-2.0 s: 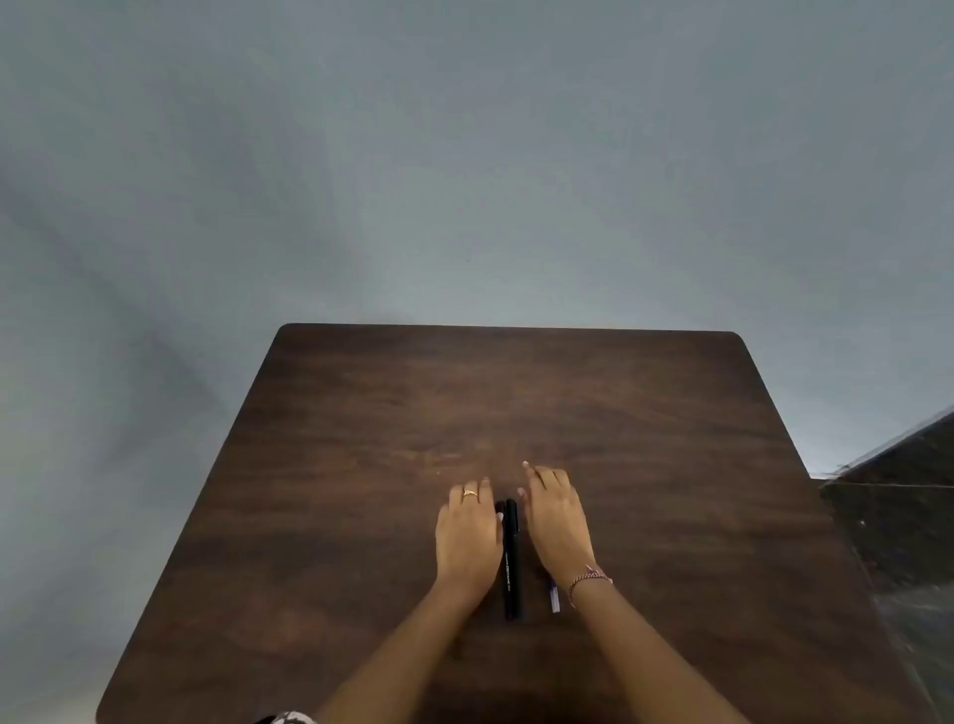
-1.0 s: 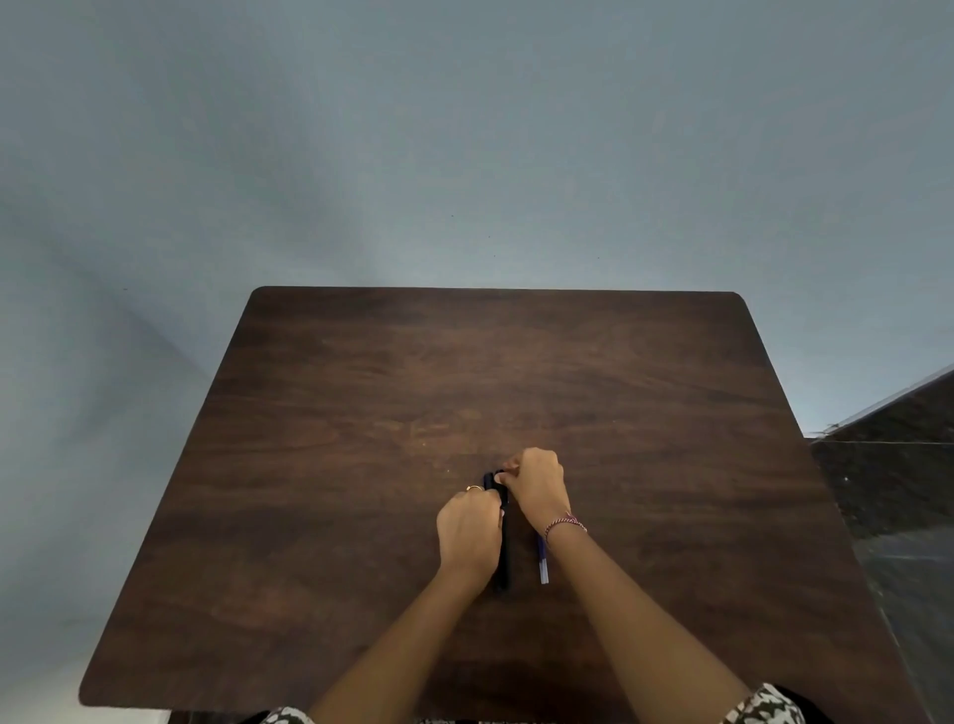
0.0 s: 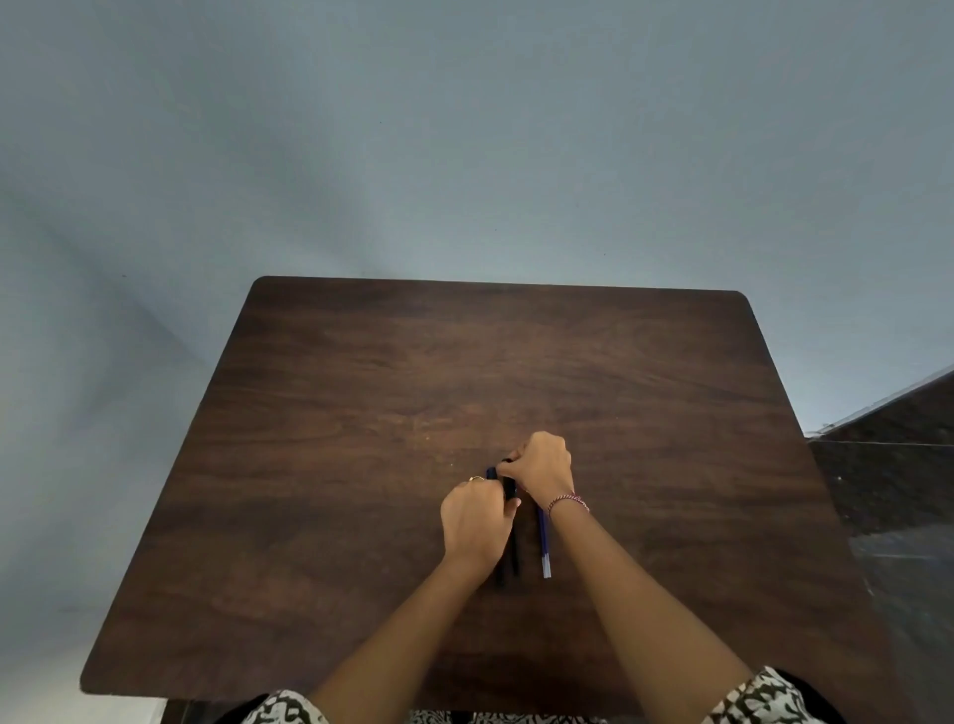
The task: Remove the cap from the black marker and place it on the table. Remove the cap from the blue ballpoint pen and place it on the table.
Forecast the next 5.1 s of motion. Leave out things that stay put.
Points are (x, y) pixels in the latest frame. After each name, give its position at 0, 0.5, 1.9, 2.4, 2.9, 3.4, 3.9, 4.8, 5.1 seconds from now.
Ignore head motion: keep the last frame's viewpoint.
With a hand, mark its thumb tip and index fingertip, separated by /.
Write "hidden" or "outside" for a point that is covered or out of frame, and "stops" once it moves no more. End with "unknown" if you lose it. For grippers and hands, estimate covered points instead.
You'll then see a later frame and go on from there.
black pen barrel: (513, 534) (504, 522) (492, 501) (488, 512) (506, 557) (483, 537) (465, 531) (448, 527) (450, 527)
black pen cap: (508, 479) (507, 458) (492, 442) (485, 453) (544, 414) (521, 464) (492, 484) (463, 488) (472, 479)
blue and black pen tip section: hidden hidden hidden hidden (506, 492) (480, 476) (463, 471) (451, 471) (454, 470)
left hand: (516, 490)/(498, 492) (515, 474)/(499, 484) (505, 472)/(492, 471) (500, 481)/(486, 477) (518, 535)/(504, 532) (491, 510)/(478, 506) (475, 504)/(460, 504) (461, 503)/(446, 499) (462, 502)/(450, 500)
right hand: (500, 467)/(513, 475) (504, 445)/(512, 449) (488, 423)/(488, 440) (480, 431)/(480, 451) (540, 393)/(538, 405) (510, 441)/(518, 449) (489, 471)/(500, 464) (470, 471)/(475, 461) (467, 453)/(476, 454)

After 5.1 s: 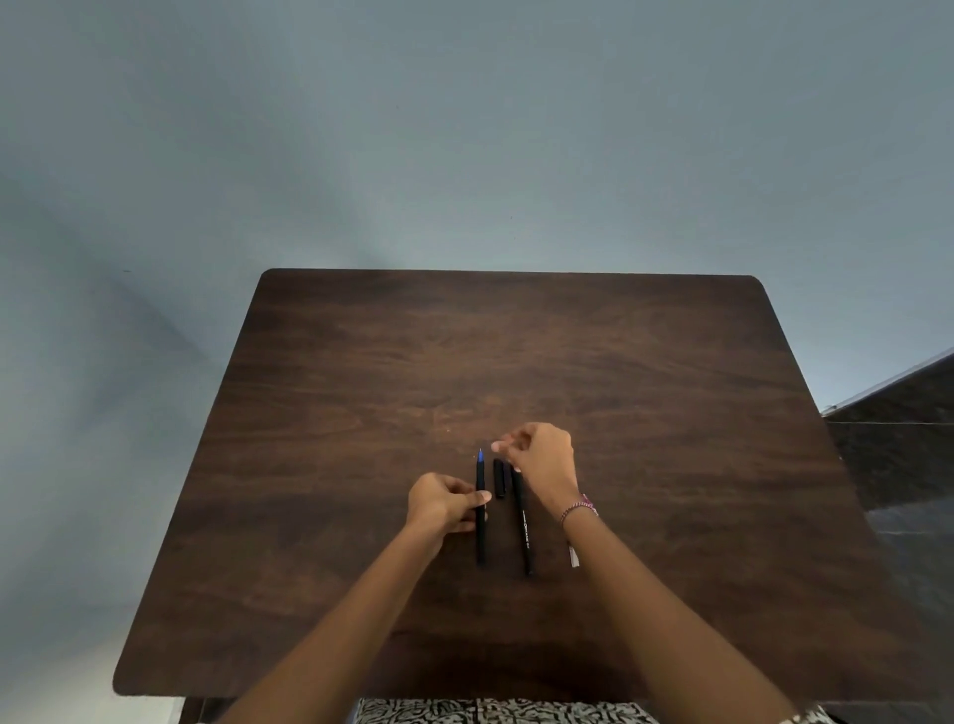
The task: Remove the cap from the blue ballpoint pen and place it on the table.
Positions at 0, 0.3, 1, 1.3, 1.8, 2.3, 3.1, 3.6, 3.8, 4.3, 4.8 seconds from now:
black pen barrel: (480, 519) (491, 520) (508, 515) (510, 511) (506, 487) (504, 510) (513, 513) (503, 486) (497, 485) (492, 467) (481, 460)
blue and black pen tip section: (480, 463) (499, 457) (507, 448) (511, 446) (520, 448) (519, 449) (522, 447) (523, 459) hidden hidden hidden
left hand: (490, 495)/(476, 492) (507, 496)/(494, 493) (519, 491)/(504, 495) (521, 488)/(508, 491) (513, 481)/(502, 481) (519, 484)/(504, 483) (524, 494)/(518, 485) (512, 494)/(503, 480) (497, 482)/(502, 471) (490, 462)/(494, 469) (487, 461)/(488, 451)
right hand: (492, 445)/(502, 446) (478, 463)/(508, 484) (492, 453)/(511, 468) (500, 450)/(508, 463) (502, 439)/(515, 455) (507, 440)/(520, 454) (516, 446)/(505, 448) (511, 430)/(515, 465) (510, 461)/(519, 495) (506, 461)/(528, 480) (500, 464)/(513, 478)

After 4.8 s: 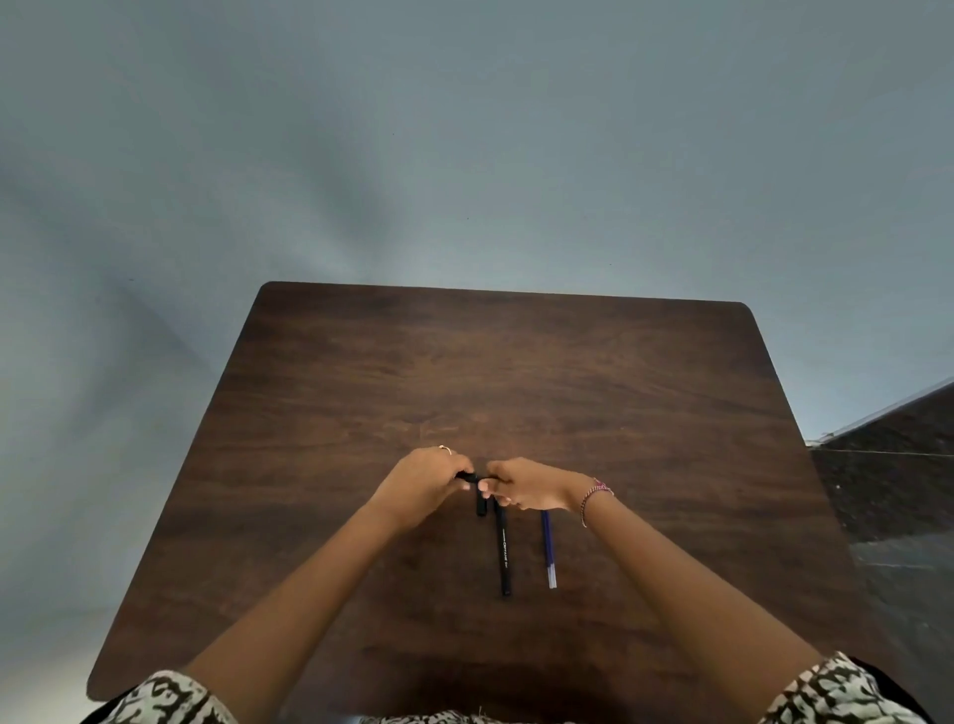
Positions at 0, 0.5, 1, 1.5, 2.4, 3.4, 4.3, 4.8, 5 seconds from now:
black pen barrel: (462, 476) (469, 482) (467, 480) (471, 514) (465, 488) (455, 481) (469, 480) (463, 514) (461, 513)
left hand: (468, 477)/(470, 467) (454, 473)/(463, 469) (448, 481)/(462, 478) (457, 509)/(470, 509) (468, 488)/(454, 512) (463, 474)/(468, 499) (476, 482)/(467, 471) (479, 489)/(472, 474) (475, 491)/(465, 482)
right hand: (480, 481)/(492, 495) (481, 488)/(491, 507) (481, 484)/(487, 496) (475, 516)/(478, 536) (476, 489)/(482, 489) (461, 462)/(468, 450) (469, 468)/(488, 442) stops

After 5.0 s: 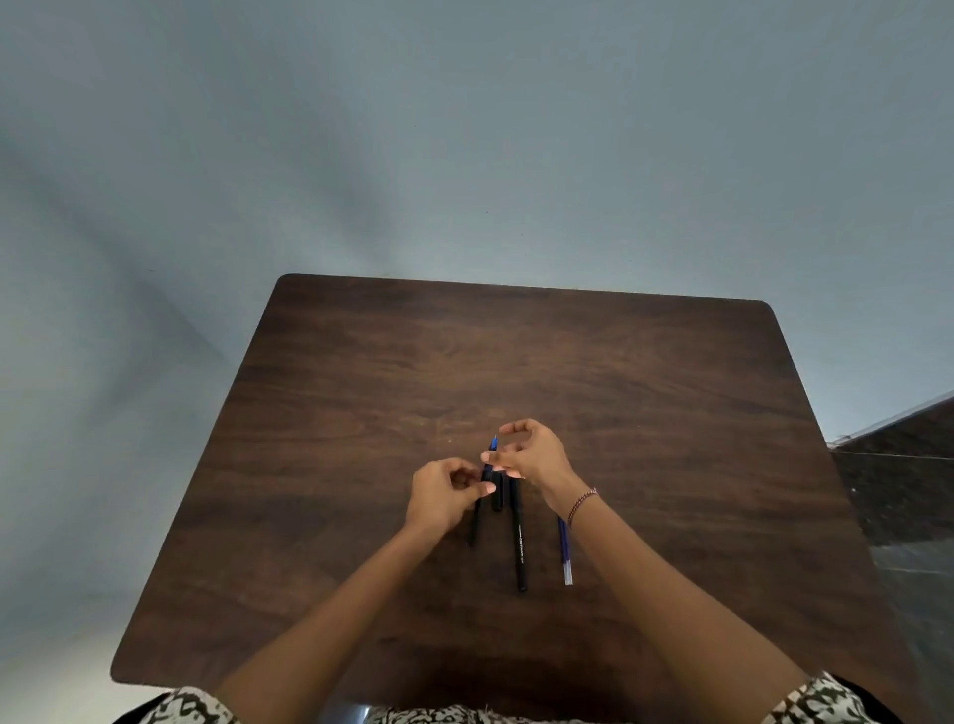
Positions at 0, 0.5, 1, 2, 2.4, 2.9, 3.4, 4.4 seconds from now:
black pen barrel: (479, 509) (480, 516) (478, 514) (476, 522) (474, 528) (478, 516) (475, 521) (464, 531)
blue and black pen tip section: (492, 449) (489, 453) (484, 451) (481, 441) (489, 430) (480, 442) (481, 442) (482, 483)
left hand: (492, 487)/(482, 478) (491, 492)/(482, 484) (488, 487)/(480, 482) (483, 493)/(479, 486) (481, 502)/(478, 492) (483, 483)/(481, 473) (483, 482)/(481, 478) (466, 494)/(463, 492)
right hand: (482, 459)/(501, 434) (479, 464)/(490, 445) (471, 462)/(487, 444) (483, 450)/(475, 430) (489, 434)/(491, 411) (479, 452)/(477, 428) (481, 452)/(478, 428) (479, 481)/(480, 461)

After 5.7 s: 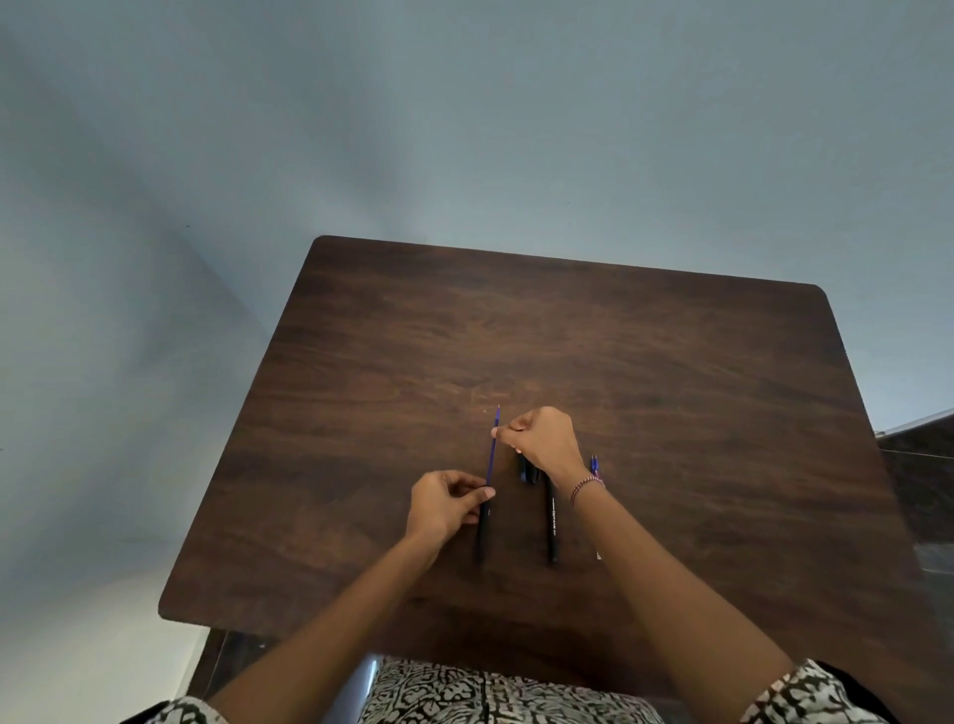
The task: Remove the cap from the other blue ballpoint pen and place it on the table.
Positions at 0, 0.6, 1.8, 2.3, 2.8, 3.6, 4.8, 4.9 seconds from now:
black pen barrel: (483, 525) (467, 570) (488, 571) (493, 569) (506, 567) (530, 553) (543, 546) (545, 544)
blue ink refill: (492, 460) (467, 468) (456, 494) (457, 492) (468, 482) stops
blue ink refill: (593, 470) (593, 470) (593, 470) (593, 470) (593, 470) (626, 526) (626, 512) (628, 495)
left hand: (492, 490)/(488, 485) (479, 533)/(472, 532) (500, 532)/(495, 529) (501, 531)/(499, 525) (519, 529)/(517, 523) (556, 513)/(544, 509) (565, 513)/(554, 508) (566, 511)/(555, 506)
right hand: (495, 430)/(501, 442) (473, 438)/(481, 454) (451, 469)/(467, 481) (456, 471)/(470, 479) (485, 454)/(493, 472) (586, 496)/(598, 499) (591, 480)/(593, 494) (592, 461)/(594, 476)

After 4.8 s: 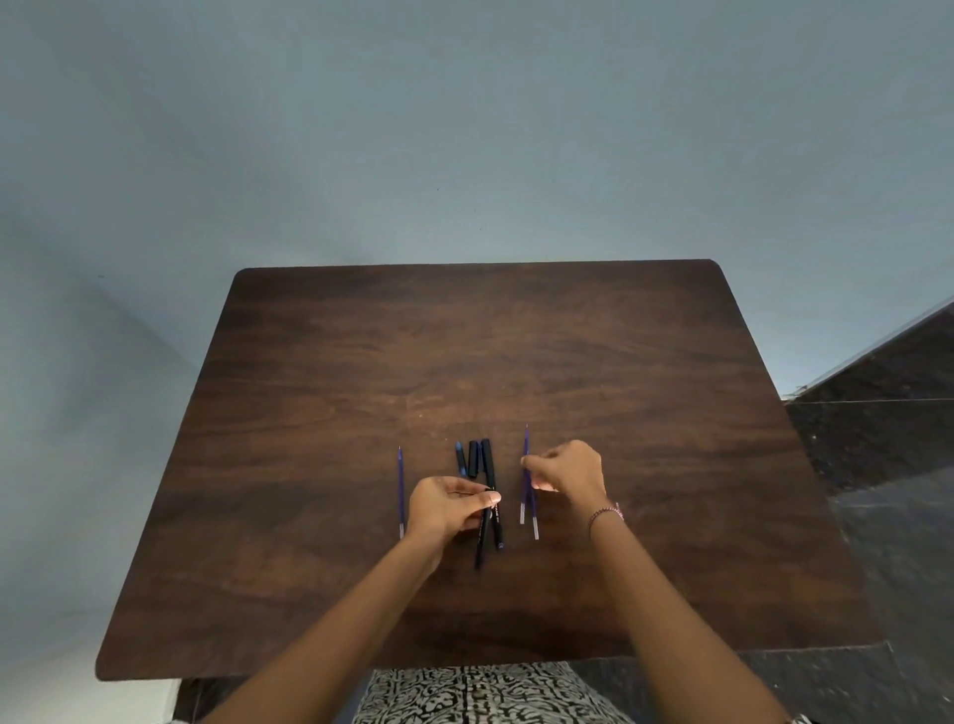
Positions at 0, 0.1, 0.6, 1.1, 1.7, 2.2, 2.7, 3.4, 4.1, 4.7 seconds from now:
black pen barrel: (483, 530) (484, 528) (484, 515) (478, 510) (477, 499) (475, 492) (471, 490) (464, 494) (447, 497) (443, 504)
blue ink refill: (525, 473) (519, 455) (501, 421) (494, 417) (493, 406) (478, 421) (474, 434) (465, 432) (447, 440) (442, 445)
left hand: (500, 495)/(489, 492) (500, 493)/(490, 490) (495, 482)/(487, 477) (495, 479)/(485, 473) (489, 472)/(480, 464) (487, 460)/(477, 455) (482, 460)/(471, 455) (474, 463)/(462, 461) (456, 480)/(447, 463) (452, 485)/(443, 469)
right hand: (524, 462)/(528, 475) (521, 443)/(524, 457) (502, 412)/(504, 417) (492, 410)/(494, 417) (496, 399)/(497, 406) (476, 421)/(482, 425) (477, 412)/(479, 405) (460, 451)/(462, 413) (462, 425)/(469, 423) (452, 441)/(470, 433)

